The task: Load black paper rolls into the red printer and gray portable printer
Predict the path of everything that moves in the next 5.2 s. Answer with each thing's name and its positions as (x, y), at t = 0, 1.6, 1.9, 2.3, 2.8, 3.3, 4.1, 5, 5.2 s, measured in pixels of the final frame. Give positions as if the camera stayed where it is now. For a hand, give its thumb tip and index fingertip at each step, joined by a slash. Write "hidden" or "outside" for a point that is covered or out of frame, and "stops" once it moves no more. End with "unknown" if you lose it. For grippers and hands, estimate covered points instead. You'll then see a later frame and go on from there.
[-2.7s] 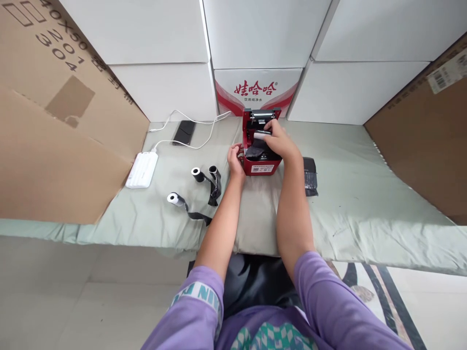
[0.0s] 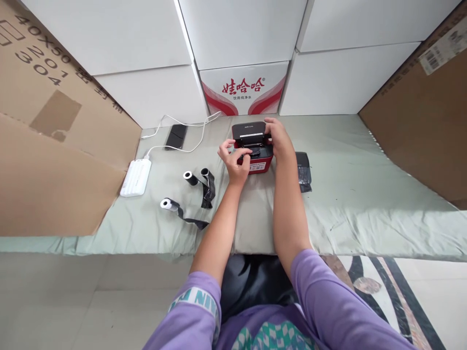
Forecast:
gray portable printer: (304, 171) (304, 171) (304, 171) (296, 172) (296, 171) (296, 171) (296, 168) stops
left hand: (248, 149)/(250, 154) (240, 149)/(236, 145) (239, 148)/(229, 142) (287, 180)/(287, 169) (285, 177)/(282, 181) (281, 173)/(279, 181) stops

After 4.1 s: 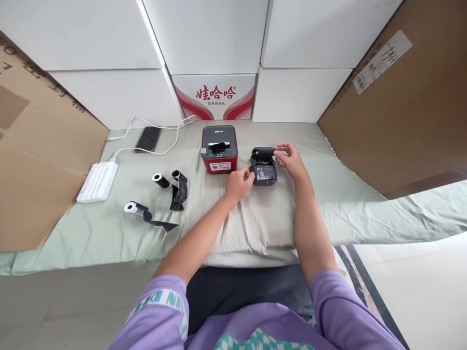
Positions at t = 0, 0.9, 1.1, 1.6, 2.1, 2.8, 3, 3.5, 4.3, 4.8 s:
gray portable printer: (263, 168) (263, 165) (264, 166) (262, 164) (262, 164) (260, 164) (261, 165) (267, 146) (259, 164) (261, 166)
white paper roll with black tail: (136, 209) (136, 209) (136, 209) (136, 209) (136, 209) (167, 183) (177, 175) (213, 146) (265, 154) (258, 154)
thin black paper roll: hidden (265, 161) (267, 160) (270, 148) (186, 157) (190, 171) stops
left hand: (251, 174)/(250, 180) (251, 173)/(250, 179) (252, 173)/(250, 178) (252, 172)/(251, 177) (252, 172)/(253, 175) (251, 171)/(251, 175) (251, 172)/(251, 175) (248, 170)/(251, 174) (251, 172)/(251, 174) (250, 164)/(251, 155)
right hand: (273, 154)/(275, 149) (262, 167)/(262, 162) (265, 164)/(262, 159) (270, 152)/(271, 147) (193, 158)/(183, 153) (134, 203)/(116, 200) (144, 207)/(131, 212) (213, 155)/(219, 141) (267, 159)/(270, 152) (262, 159)/(264, 152)

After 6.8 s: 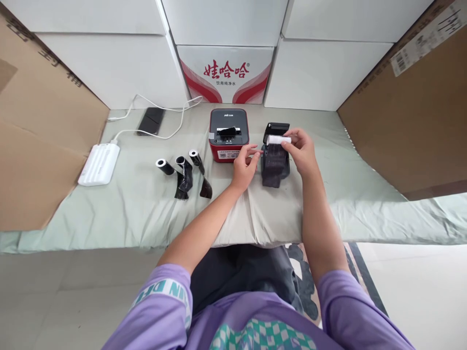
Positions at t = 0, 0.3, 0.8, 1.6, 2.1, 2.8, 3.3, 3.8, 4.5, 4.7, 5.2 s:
white paper roll with black tail: (279, 140) (281, 146) (276, 147) (272, 153) (274, 154) hidden hidden hidden hidden hidden hidden
left hand: (260, 152)/(257, 148) (262, 153)/(257, 149) (262, 153)/(259, 150) (262, 154)/(260, 150) (263, 167)/(269, 155) (269, 170)/(280, 155) (271, 177)/(272, 147) (265, 171)/(258, 142) (255, 157)/(263, 138) (218, 127)/(219, 128) (211, 136)/(205, 141)
right hand: (279, 142)/(284, 138) (282, 148)/(285, 142) (278, 151)/(280, 143) (279, 152)/(273, 148) (287, 145)/(285, 141) (278, 148)/(278, 143) (277, 154)/(278, 146) (276, 142)/(275, 135) unknown

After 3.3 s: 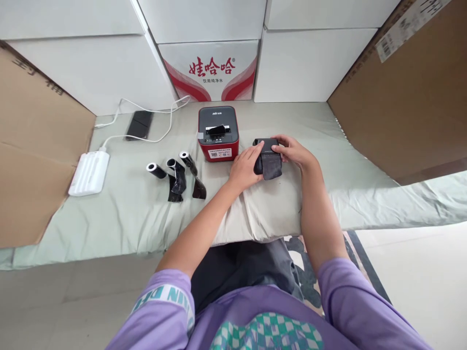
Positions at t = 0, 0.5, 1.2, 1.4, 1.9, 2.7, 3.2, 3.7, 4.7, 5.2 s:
gray portable printer: (267, 157) (262, 152) stops
left hand: (265, 173)/(263, 143) (258, 168)/(249, 139) (246, 154)/(252, 134) (205, 127)/(207, 128) (200, 137)/(195, 142) (206, 138)/(196, 142) (208, 140)/(194, 139) (209, 139)/(194, 139) (204, 139)/(195, 140) (203, 137)/(192, 141)
right hand: (269, 150)/(270, 142) (267, 138)/(266, 131) unknown

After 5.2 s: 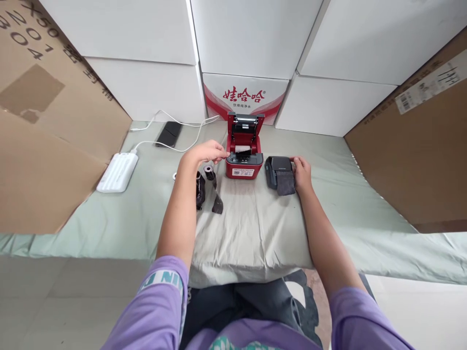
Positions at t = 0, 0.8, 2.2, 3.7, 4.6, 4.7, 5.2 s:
white paper roll with black tail: (243, 150) (243, 150) (155, 182) hidden (161, 189) stops
black paper roll: (176, 177) (176, 177) (176, 177) (219, 143) (245, 143) stops
left hand: (229, 156)/(220, 159) (230, 141)/(231, 145) (158, 184)/(158, 173) (217, 126)/(225, 120) (244, 147)/(251, 139) (245, 147)/(250, 140) (244, 148)/(247, 142)

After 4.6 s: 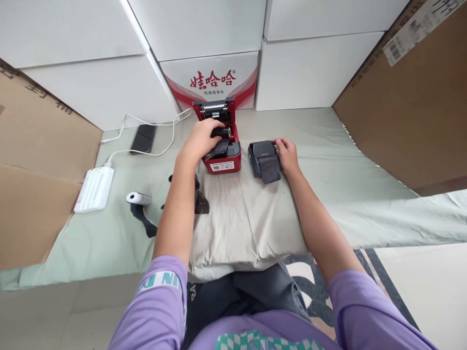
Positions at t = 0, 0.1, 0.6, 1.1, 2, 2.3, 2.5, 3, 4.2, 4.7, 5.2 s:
red printer: (221, 144) (221, 144) (221, 144) (221, 144) (222, 147) (219, 149) (219, 149) (221, 146) (219, 146) (210, 144) (210, 144)
black paper roll: (221, 133) (221, 134) (221, 136) (220, 146) hidden hidden hidden hidden hidden hidden hidden
left hand: (220, 138)/(226, 128) (221, 139)/(226, 129) (220, 139)/(224, 132) (219, 125)/(221, 127) (226, 119)/(221, 137) (221, 116)/(220, 133) (220, 118)/(220, 133) (199, 131)/(196, 117) (205, 147)/(210, 132) (246, 140)/(256, 132) (267, 176)/(260, 159)
right hand: (276, 136)/(273, 145) (276, 136)/(274, 145) (276, 137)/(273, 145) (276, 137)/(274, 145) (277, 137)/(274, 143) (257, 127)/(255, 128) (237, 114)/(238, 113) (235, 121)/(235, 122) (235, 137)/(230, 122) (271, 118)/(270, 116) (274, 140)/(267, 138)

